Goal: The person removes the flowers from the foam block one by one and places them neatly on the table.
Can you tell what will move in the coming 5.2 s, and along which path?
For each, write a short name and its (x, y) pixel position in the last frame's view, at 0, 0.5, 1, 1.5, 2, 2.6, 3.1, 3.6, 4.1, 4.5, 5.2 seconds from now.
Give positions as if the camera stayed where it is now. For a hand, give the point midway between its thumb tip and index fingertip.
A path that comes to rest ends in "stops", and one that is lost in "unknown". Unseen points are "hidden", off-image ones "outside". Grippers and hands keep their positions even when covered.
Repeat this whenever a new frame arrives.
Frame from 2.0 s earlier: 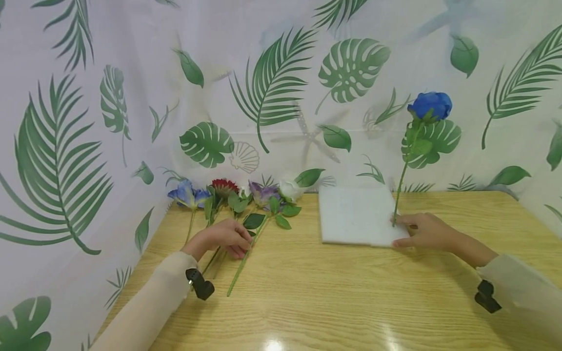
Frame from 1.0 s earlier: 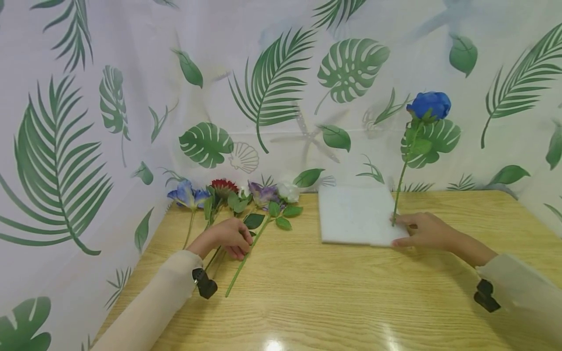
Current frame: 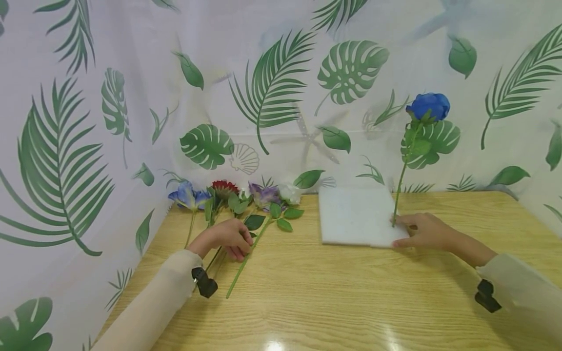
blue rose with green stem: (411, 146) (411, 146) (411, 146) (411, 146) (411, 146) (411, 146) (411, 146) (423, 150) (432, 159) (424, 154) (416, 152)
left hand: (262, 241) (270, 228) (318, 209) (364, 193) (390, 191) (396, 191) (395, 195) (399, 202) (404, 207) (402, 205) (400, 204)

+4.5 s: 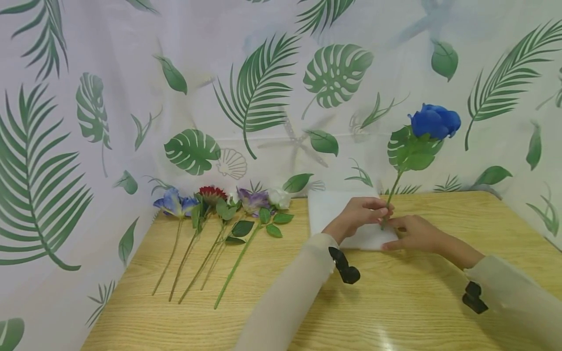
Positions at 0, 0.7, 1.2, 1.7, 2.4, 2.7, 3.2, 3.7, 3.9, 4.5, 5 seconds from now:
blue rose with green stem: (410, 156) (403, 154) (406, 155) (402, 125) (384, 121) (375, 123) (342, 129) (315, 138) (303, 145) (282, 167) (279, 180)
left hand: (390, 206) (388, 205) (389, 205) (390, 187) (368, 182) (353, 183) (322, 186) (302, 193) (295, 196) (279, 207) (276, 219)

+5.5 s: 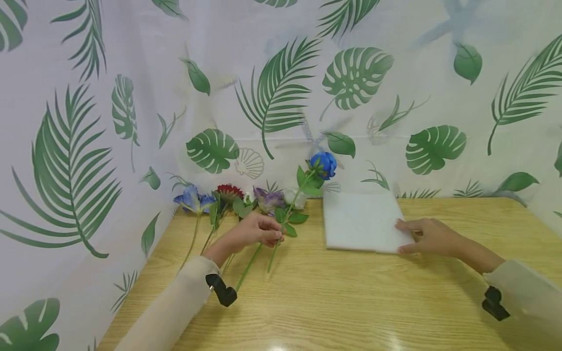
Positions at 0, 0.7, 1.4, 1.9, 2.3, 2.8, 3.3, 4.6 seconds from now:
blue rose with green stem: (296, 198) (296, 213) (294, 218) stops
left hand: (291, 229) (290, 239) (289, 244) stops

